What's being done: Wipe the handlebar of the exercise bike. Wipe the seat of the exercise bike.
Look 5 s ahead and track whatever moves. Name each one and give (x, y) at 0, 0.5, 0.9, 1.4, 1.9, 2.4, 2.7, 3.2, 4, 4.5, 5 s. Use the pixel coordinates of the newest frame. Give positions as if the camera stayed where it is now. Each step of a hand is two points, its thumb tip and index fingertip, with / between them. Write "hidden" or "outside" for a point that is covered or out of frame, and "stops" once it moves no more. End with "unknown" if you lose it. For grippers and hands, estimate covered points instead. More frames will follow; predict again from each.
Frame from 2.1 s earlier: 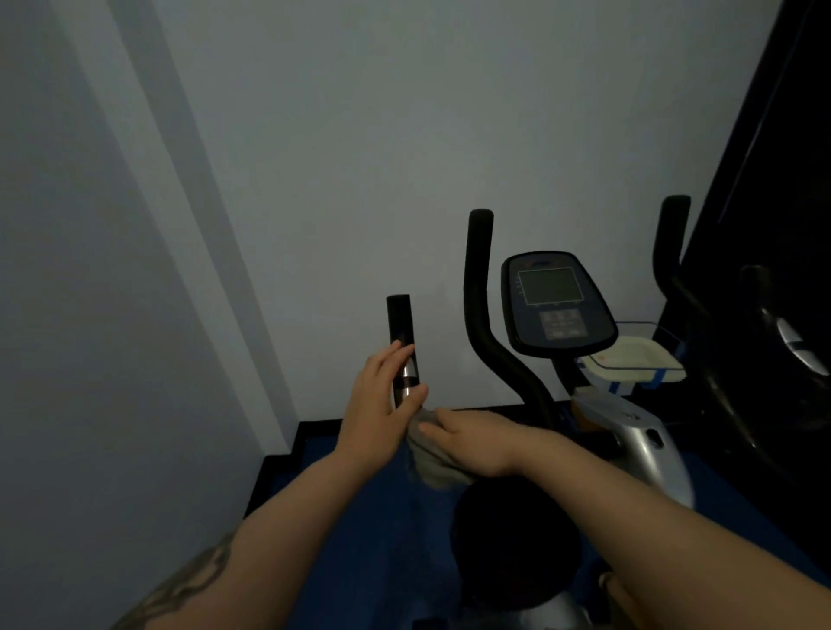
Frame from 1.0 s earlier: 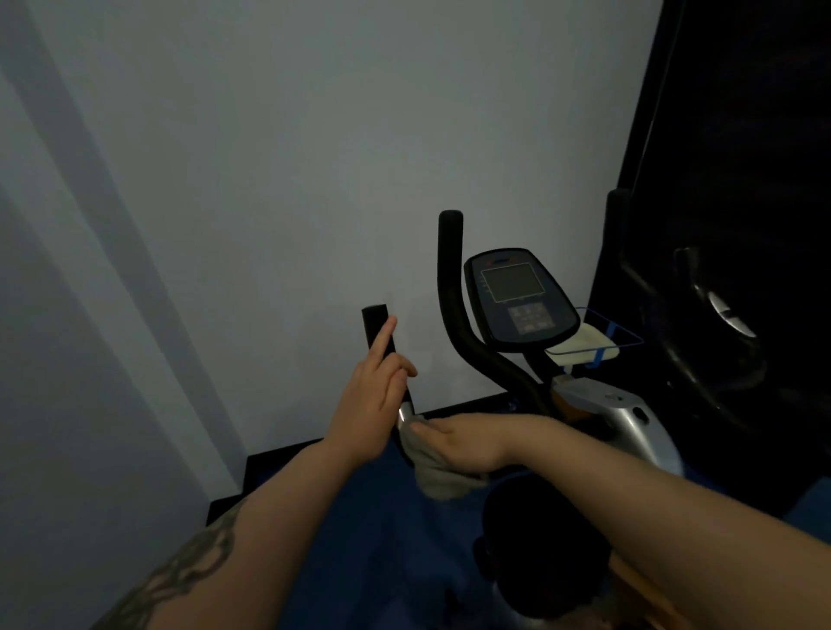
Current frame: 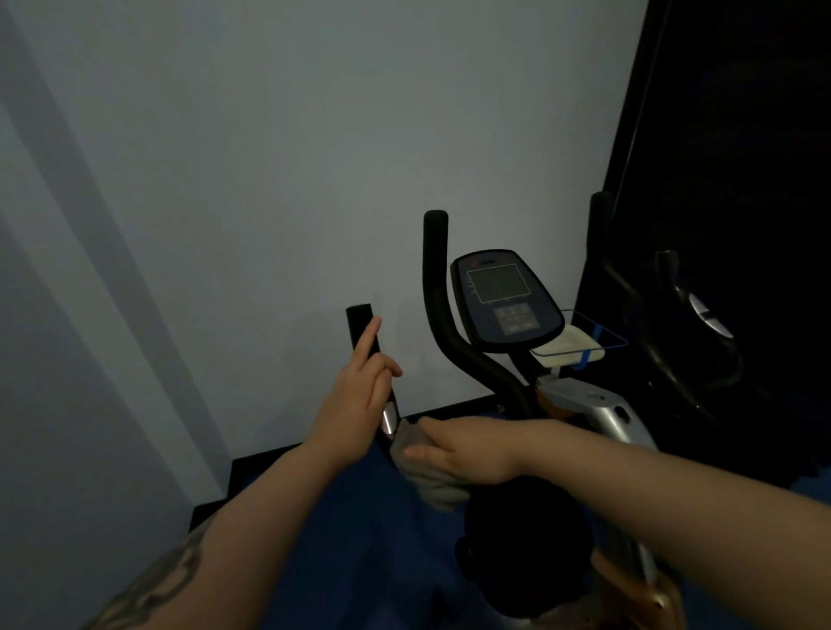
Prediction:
grey cleaning cloth: (426, 468) (437, 464) (443, 462) (509, 367) (502, 390) (519, 421) (537, 418) (575, 521) outside hidden hidden
left hand: (387, 369)/(400, 380) (389, 368)/(402, 378) (398, 388)/(412, 375) (438, 420)/(427, 387) (440, 436)/(440, 417) (464, 436)/(462, 447) (446, 462)/(472, 444) (494, 570)/(470, 495) outside unknown
right hand: (401, 450)/(425, 460) (432, 477)/(453, 468) (433, 466)/(446, 460) (505, 376)/(508, 350) (509, 388)/(502, 374) (535, 434)/(530, 401) (549, 406)/(527, 411) (590, 531)/(568, 509) outside unknown

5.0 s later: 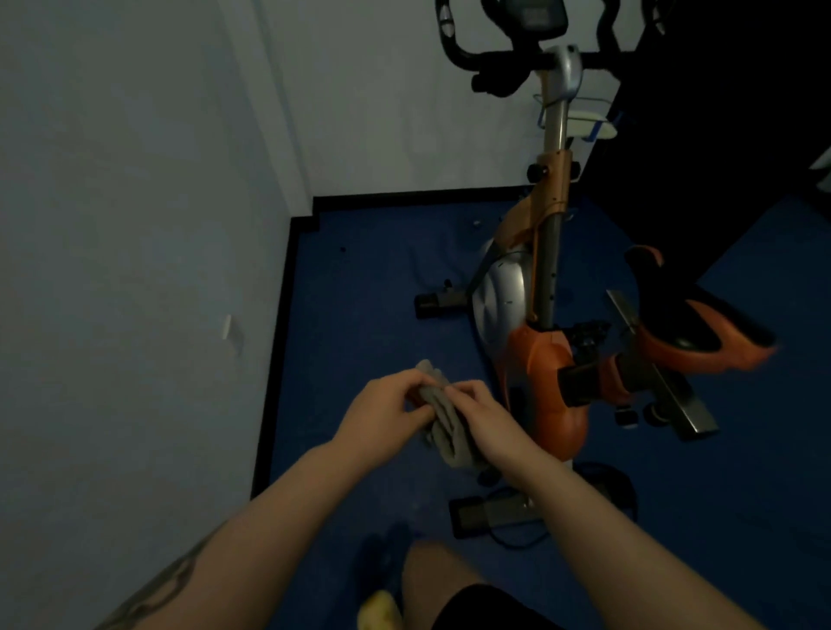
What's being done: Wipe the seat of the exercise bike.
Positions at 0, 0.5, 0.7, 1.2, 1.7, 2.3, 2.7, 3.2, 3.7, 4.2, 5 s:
grey cleaning cloth: (447, 420) (490, 432) (528, 458) (594, 601) outside outside outside outside outside (762, 202) (720, 97)
left hand: (433, 409)/(443, 392) (460, 408)/(454, 419) (503, 453)/(494, 407) (623, 591)/(585, 579) outside outside outside outside outside (717, 218)/(716, 217) (676, 132)/(680, 126)
right hand: (443, 382)/(441, 392) (495, 424)/(483, 413) (521, 424)/(513, 427) (600, 604)/(594, 555) outside outside outside outside outside (765, 196)/(764, 197) (714, 81)/(714, 84)

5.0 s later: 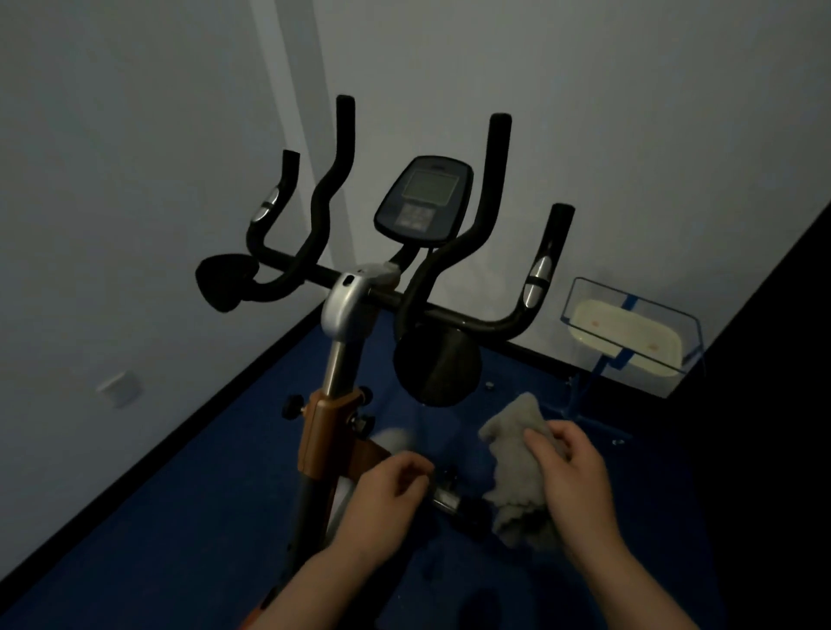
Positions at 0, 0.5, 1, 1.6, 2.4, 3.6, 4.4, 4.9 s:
grey cleaning cloth: (519, 468) (452, 357) (464, 356) (449, 387) (420, 414) (416, 356) (417, 339) (400, 338)
left hand: (423, 477)/(435, 471) (410, 309)/(421, 304) (434, 309)/(456, 325) (436, 309)/(461, 327) (419, 312)/(454, 322) (379, 281)/(389, 279) (376, 296)/(379, 289) (375, 297)/(380, 289)
right hand: (526, 429)/(524, 436) (443, 352)/(441, 329) (468, 345)/(476, 321) (458, 380)/(463, 368) (439, 399)/(443, 408) (411, 350)/(420, 336) (427, 302)/(428, 294) (394, 330)/(407, 314)

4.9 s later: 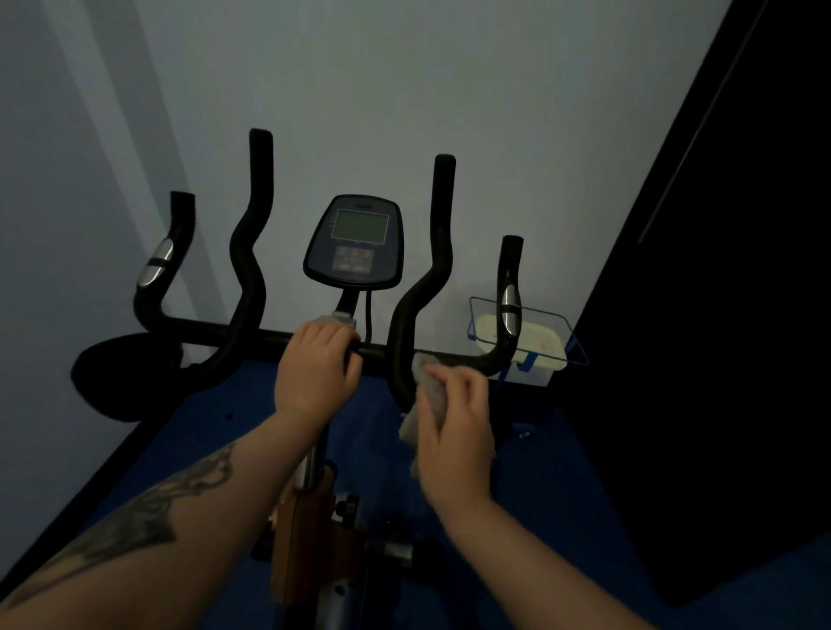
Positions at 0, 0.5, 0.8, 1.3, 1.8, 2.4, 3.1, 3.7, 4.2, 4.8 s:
grey cleaning cloth: (425, 396) (413, 418) (422, 425) (452, 395) (437, 413) (455, 401) (454, 404) (441, 408) (425, 393) (458, 396)
right hand: (420, 389)/(421, 367) (408, 393)/(417, 356) (412, 421)/(415, 373) (458, 360)/(457, 346) (431, 418)/(441, 372) (460, 411)/(460, 362) (462, 402)/(460, 352) (440, 398)/(443, 355) (429, 348)/(427, 324) (463, 429)/(454, 376)

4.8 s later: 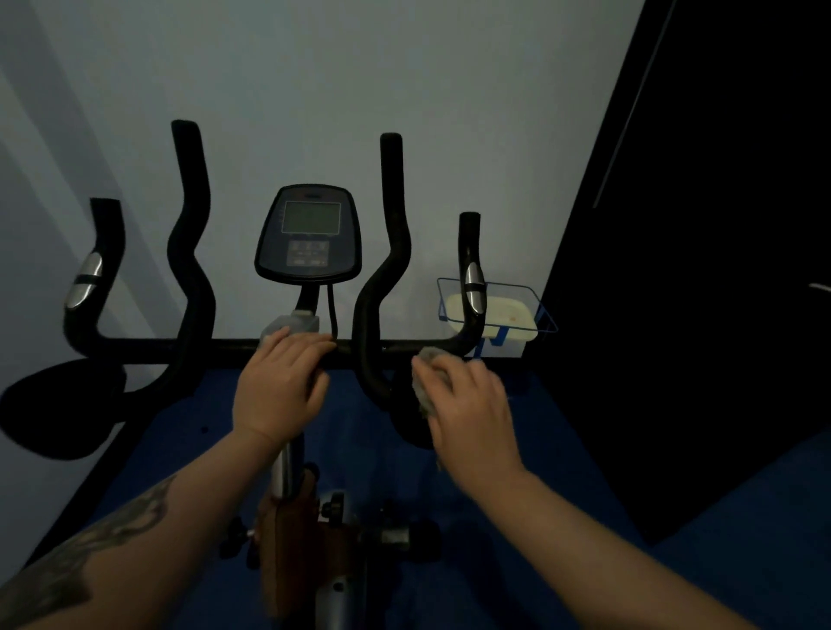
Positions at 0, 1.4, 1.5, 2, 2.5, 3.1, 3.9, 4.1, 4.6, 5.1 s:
grey cleaning cloth: (430, 382) (380, 367) (380, 369) (388, 381) (410, 403) (452, 379) (360, 332) (360, 366) (371, 306) (348, 331)
left hand: (318, 367)/(326, 346) (322, 335)/(323, 337) (321, 333)/(321, 337) (323, 333)/(323, 337) (324, 334)/(322, 339) (320, 336)/(321, 339) (309, 334)/(304, 332) (309, 333)/(304, 333) (301, 329)/(304, 328) (265, 321)/(287, 320)
right hand: (438, 414)/(423, 363) (377, 394)/(360, 363) (379, 395)/(364, 358) (380, 373)/(377, 345) (409, 423)/(407, 369) (449, 379)/(462, 337) (352, 346)/(340, 323) (362, 386)/(351, 379) (366, 314)/(348, 293) (345, 340)/(330, 321)

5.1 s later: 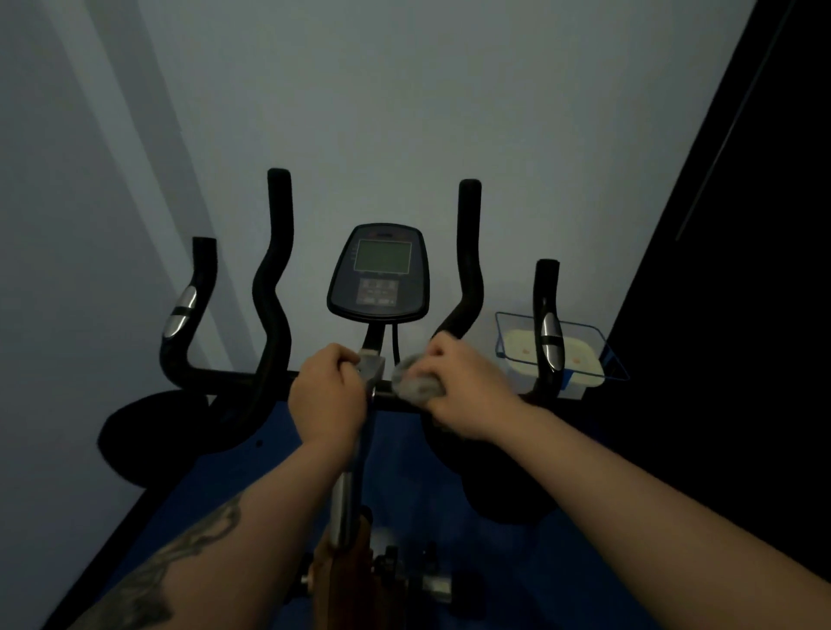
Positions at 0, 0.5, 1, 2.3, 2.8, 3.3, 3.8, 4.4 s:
grey cleaning cloth: (418, 381) (392, 394) (390, 411) stops
right hand: (414, 390)/(401, 369) (389, 395)/(389, 365) (384, 399)/(384, 363) (390, 379)/(387, 355) (395, 392)/(399, 386) (393, 382)/(395, 380) (392, 378)/(387, 362) (390, 394)/(390, 372)

